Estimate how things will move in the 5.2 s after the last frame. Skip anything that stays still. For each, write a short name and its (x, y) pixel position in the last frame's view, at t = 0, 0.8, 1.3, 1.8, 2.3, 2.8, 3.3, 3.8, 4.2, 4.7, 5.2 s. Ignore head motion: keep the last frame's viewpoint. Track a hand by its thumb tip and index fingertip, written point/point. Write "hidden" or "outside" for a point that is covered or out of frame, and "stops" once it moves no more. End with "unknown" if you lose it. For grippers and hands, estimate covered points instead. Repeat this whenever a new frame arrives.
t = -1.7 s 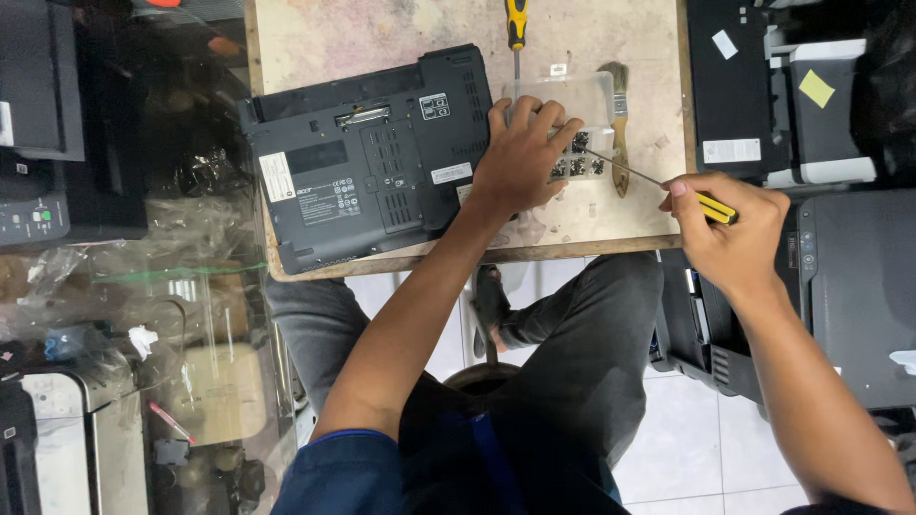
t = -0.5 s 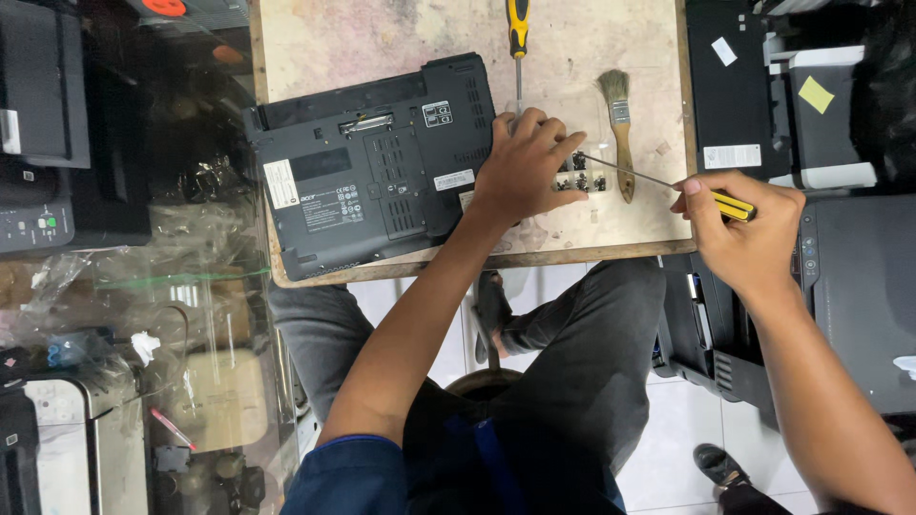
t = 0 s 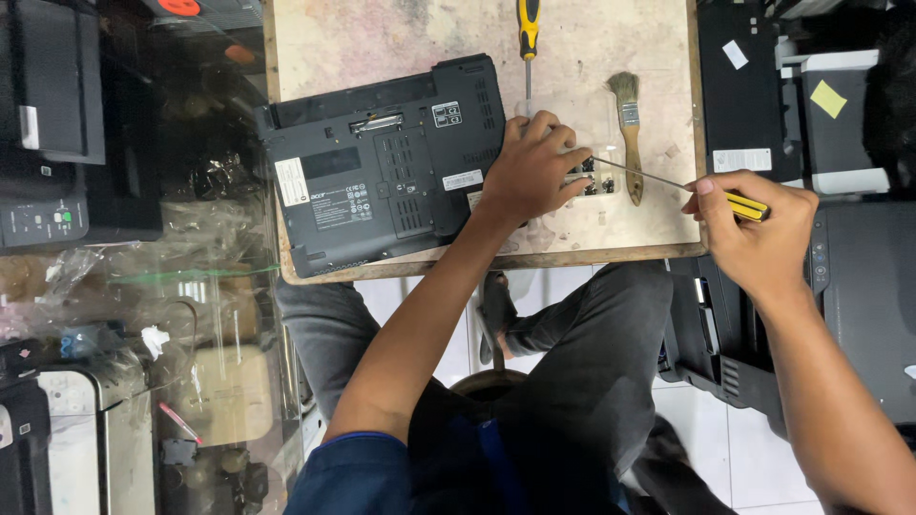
long screwdriver with yellow and black striped handle: (698, 192) (703, 191) (713, 191) (706, 194) (724, 191) (688, 193) (599, 183) (570, 182) (567, 184) (591, 179) (658, 201)
left hand: (587, 183)/(584, 152) (580, 168)/(577, 163) (593, 165)/(589, 162) (585, 168)/(587, 171) (584, 167)/(586, 164) (444, 159)/(441, 162) (439, 184)/(444, 184) (436, 193)/(441, 194) (448, 195)/(447, 197) (475, 186)/(459, 188) (487, 204)/(480, 160)
right hand: (703, 177)/(692, 197) (713, 172)/(697, 191) (731, 168)/(715, 188) (719, 176)/(705, 199) (740, 185)/(739, 193) (701, 182)/(705, 191) (603, 171)/(607, 179) (573, 170)/(577, 179) (571, 174)/(574, 180) (594, 161)/(598, 173) (672, 184)/(669, 194)

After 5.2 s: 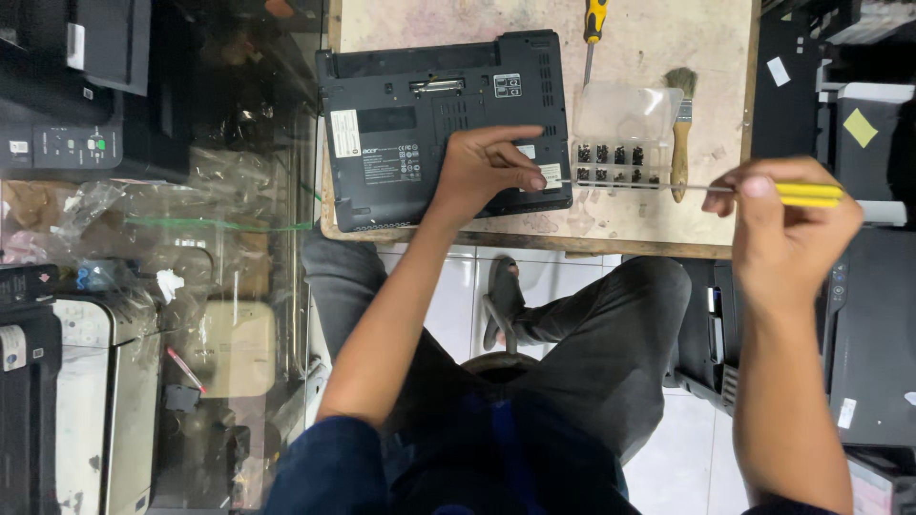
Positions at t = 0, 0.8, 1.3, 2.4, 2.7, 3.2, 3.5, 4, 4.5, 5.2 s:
long screwdriver with yellow and black striped handle: (730, 189) (797, 286) (803, 288) (793, 271) (807, 285) (811, 341) (803, 346) (769, 264) (770, 206) (684, 201)
tiny black screw: (560, 180) (566, 206) (573, 211) (585, 191) (583, 192) (572, 218) (574, 221) (595, 188) hidden hidden
left hand: (545, 179)/(542, 134) (567, 211)/(567, 154) (575, 224)/(573, 159) (585, 197)/(577, 152) (577, 197)/(569, 149) (578, 238)/(577, 161) (580, 239)/(575, 171) (593, 195)/(589, 133) (583, 167)/(574, 114) (547, 174)/(561, 157)
right hand: (751, 172)/(740, 184) (819, 296)/(813, 282) (838, 305)/(825, 288) (817, 268)/(799, 265) (835, 296)/(818, 277) (841, 368)/(821, 346) (833, 380)/(815, 364) (788, 268)/(770, 265) (793, 189)/(778, 204) (693, 185)/(689, 200)

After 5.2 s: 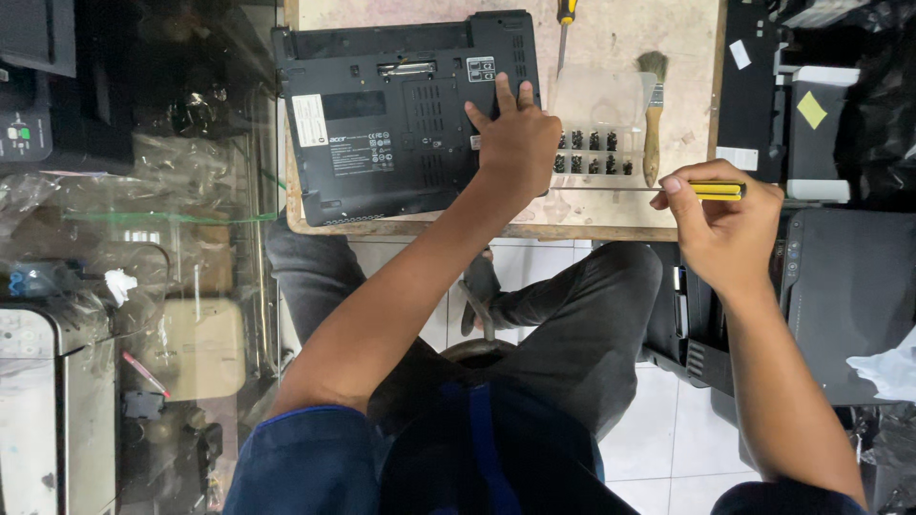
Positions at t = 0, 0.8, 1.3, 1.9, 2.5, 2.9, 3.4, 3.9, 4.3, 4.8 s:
long screwdriver with yellow and black striped handle: (661, 190) (642, 193) (633, 193) (621, 168) (622, 155) (608, 163) (599, 163) (617, 153) (613, 147) (605, 163)
left hand: (522, 161)/(537, 144) (519, 161)/(536, 142) (524, 158)/(537, 141) (592, 184)/(598, 184) (592, 170)/(569, 184) (591, 177)/(555, 187) (572, 174)/(564, 190) (566, 166)/(560, 181) (566, 168)/(557, 184) (567, 167)/(554, 188)
right hand: (670, 174)/(666, 189) (647, 180)/(647, 195) (633, 184)/(635, 191) (611, 148)/(606, 174) (613, 139)/(632, 139) (594, 155)/(637, 172) (592, 142)/(630, 167) (595, 155)/(602, 112) (587, 138)/(626, 148) (613, 176)/(591, 140)

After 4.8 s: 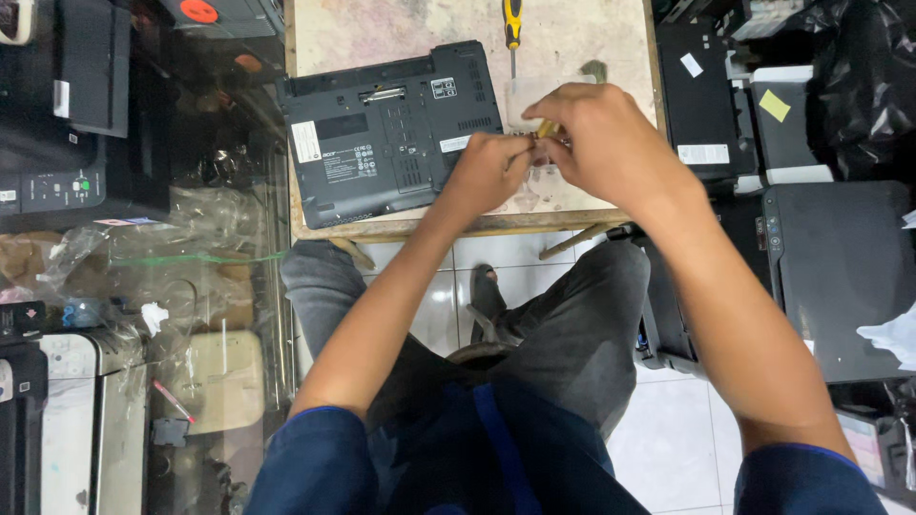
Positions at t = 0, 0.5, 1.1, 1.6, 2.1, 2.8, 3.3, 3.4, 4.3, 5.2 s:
long screwdriver with yellow and black striped handle: (542, 133) (552, 124) (549, 135) (541, 130) (557, 125) (561, 125) (548, 128) (547, 113) (558, 129) (565, 122)
left hand: (522, 151)/(513, 170) (542, 144)/(534, 156) (539, 153)/(540, 172) (534, 152)/(538, 169) (538, 145)/(528, 153) (547, 146)/(546, 164) (546, 147)/(540, 178) (543, 143)/(537, 176) (549, 147)/(549, 169) (544, 149)/(546, 176)
right hand: (551, 143)/(527, 116) (539, 121)/(569, 117) (543, 138)/(583, 129) (539, 137)/(553, 134) (538, 118)/(585, 123) (543, 124)/(549, 117) (534, 102)/(565, 124) (526, 86)/(556, 107) (602, 64)/(575, 116) (601, 58)/(580, 113)

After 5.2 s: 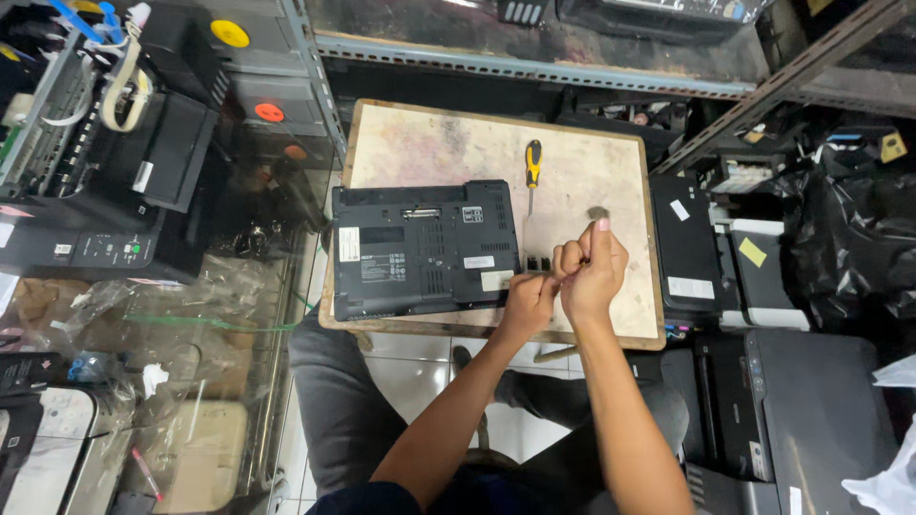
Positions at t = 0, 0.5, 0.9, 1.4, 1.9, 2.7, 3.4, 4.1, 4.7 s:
long screwdriver with yellow and black striped handle: (575, 263) (563, 264) (553, 265) (562, 280) (579, 263) (569, 277) (568, 282) (552, 282) (562, 277)
left hand: (553, 275)/(552, 297) (544, 282)/(550, 289) (556, 282)/(558, 298) (565, 290)/(544, 312) (563, 282)/(561, 290) (561, 290)/(561, 303) (557, 290)/(557, 303) (545, 283)/(541, 309) (560, 266)/(553, 297)
right hand: (607, 221)/(588, 258) (594, 236)/(562, 269) (544, 270)/(535, 274) (587, 274)/(576, 289) (609, 224)/(596, 262) (578, 281)/(557, 299) (553, 250)/(571, 297) (558, 250)/(553, 273) (558, 250)/(517, 265)

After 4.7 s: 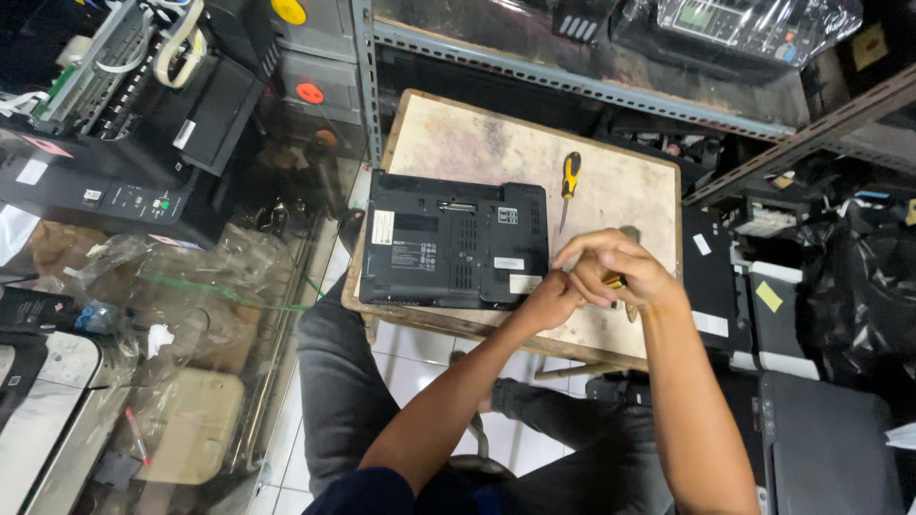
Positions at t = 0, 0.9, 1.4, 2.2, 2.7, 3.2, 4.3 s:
left hand: (592, 275)/(580, 307) (589, 301)/(596, 297) (584, 290)/(577, 309) (603, 272)/(573, 289) (594, 298)/(574, 289) (587, 296)/(586, 307) (608, 311)/(609, 312)
right hand: (604, 254)/(558, 265) (608, 249)/(603, 276) (626, 240)/(584, 265) (596, 246)/(579, 265) (679, 282)/(633, 286) (592, 264)/(593, 277) (615, 307)/(642, 326)

